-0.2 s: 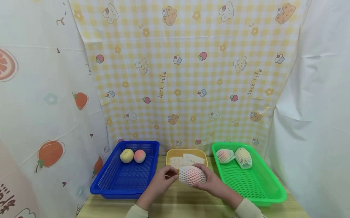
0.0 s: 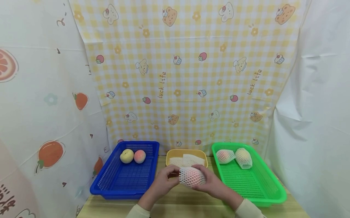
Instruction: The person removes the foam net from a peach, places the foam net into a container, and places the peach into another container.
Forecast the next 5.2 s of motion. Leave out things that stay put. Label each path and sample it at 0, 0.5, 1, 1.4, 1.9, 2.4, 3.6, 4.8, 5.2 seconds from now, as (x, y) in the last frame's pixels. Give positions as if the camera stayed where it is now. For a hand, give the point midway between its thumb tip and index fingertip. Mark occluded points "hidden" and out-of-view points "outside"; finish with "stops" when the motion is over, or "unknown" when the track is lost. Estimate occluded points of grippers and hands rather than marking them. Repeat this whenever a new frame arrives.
pink peach: (193, 177) (192, 178) (190, 179) (189, 178) (186, 177) (184, 177) (181, 175) (173, 173) (172, 173)
white foam net: (191, 176) (190, 178) (189, 178) (189, 177) (189, 176) (188, 175) (189, 175) (195, 166) (192, 153)
left hand: (181, 177) (183, 179) (185, 180) (183, 180) (181, 178) (181, 177) (178, 175) (171, 170) (170, 170)
right hand: (190, 177) (188, 178) (186, 179) (185, 179) (187, 177) (189, 177) (191, 173) (199, 163) (195, 150)

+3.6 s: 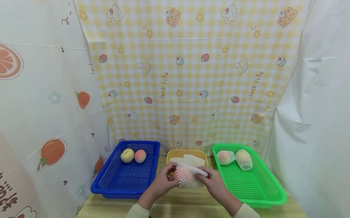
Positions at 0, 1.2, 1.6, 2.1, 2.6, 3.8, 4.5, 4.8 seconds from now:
pink peach: (182, 176) (175, 173) (173, 173) (172, 172) (170, 171) (167, 170) (168, 170) (170, 170)
white foam net: (190, 176) (196, 167) (193, 154) (184, 149) (177, 146) (177, 161) (178, 160) (180, 160)
left hand: (179, 175) (172, 170) (171, 170) (169, 169) stops
right hand: (192, 174) (200, 164) (196, 150) (186, 146) (178, 147) (178, 166) (178, 162) (181, 160)

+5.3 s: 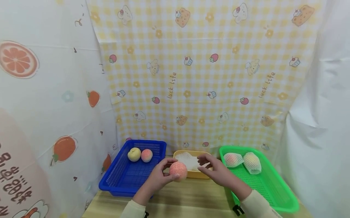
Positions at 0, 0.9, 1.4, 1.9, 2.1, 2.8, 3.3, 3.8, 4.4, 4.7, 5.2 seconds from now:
pink peach: (178, 171) (178, 175) (156, 165) (132, 158) (131, 159) (130, 162) (129, 164) stops
left hand: (176, 169) (177, 171) (155, 161) (132, 155) (131, 157) (129, 160) (129, 163) (129, 165) (131, 160) (143, 154) (179, 166)
right hand: (195, 164) (197, 176) (196, 177) (195, 181) (195, 182) (196, 187) (197, 188) (197, 190) (199, 191) (199, 191) (209, 184)

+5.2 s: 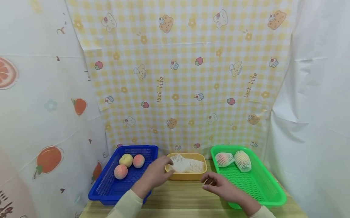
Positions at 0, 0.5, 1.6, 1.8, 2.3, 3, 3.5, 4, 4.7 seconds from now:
left hand: (171, 169) (192, 180) (231, 188) (235, 191) (237, 193) (237, 195) stops
right hand: (200, 185) (207, 181) (227, 173) (228, 173) (229, 174) (233, 169) (239, 158) stops

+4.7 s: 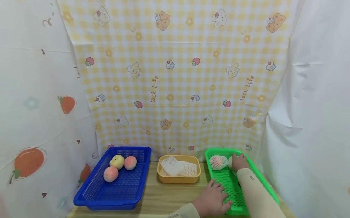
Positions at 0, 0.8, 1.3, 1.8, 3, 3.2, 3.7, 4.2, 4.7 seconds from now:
yellow peach in foam net: (232, 162) (234, 163) (233, 164) (227, 166) (212, 167) (209, 168) (197, 179) (187, 186) (179, 206)
left hand: (230, 202) (230, 202) (230, 202) (230, 202) (227, 198) (212, 190) (173, 178) (162, 176) (163, 177)
right hand: (232, 161) (233, 162) (231, 163) (224, 163) (208, 165) (205, 166) (193, 179) (183, 189) (176, 208)

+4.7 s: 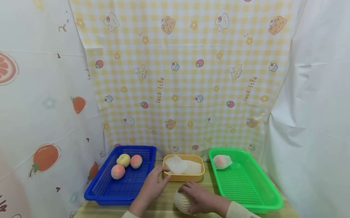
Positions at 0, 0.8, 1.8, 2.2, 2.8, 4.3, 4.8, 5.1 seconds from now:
yellow peach in foam net: (184, 202) (183, 203) (186, 197) (186, 197) (186, 196) (184, 187) stops
left hand: (169, 174) (167, 176) (167, 177) (168, 180) (170, 181) (174, 185) (176, 185) (177, 187)
right hand: (181, 204) (177, 207) (188, 184) (193, 184) (185, 195) (181, 189) stops

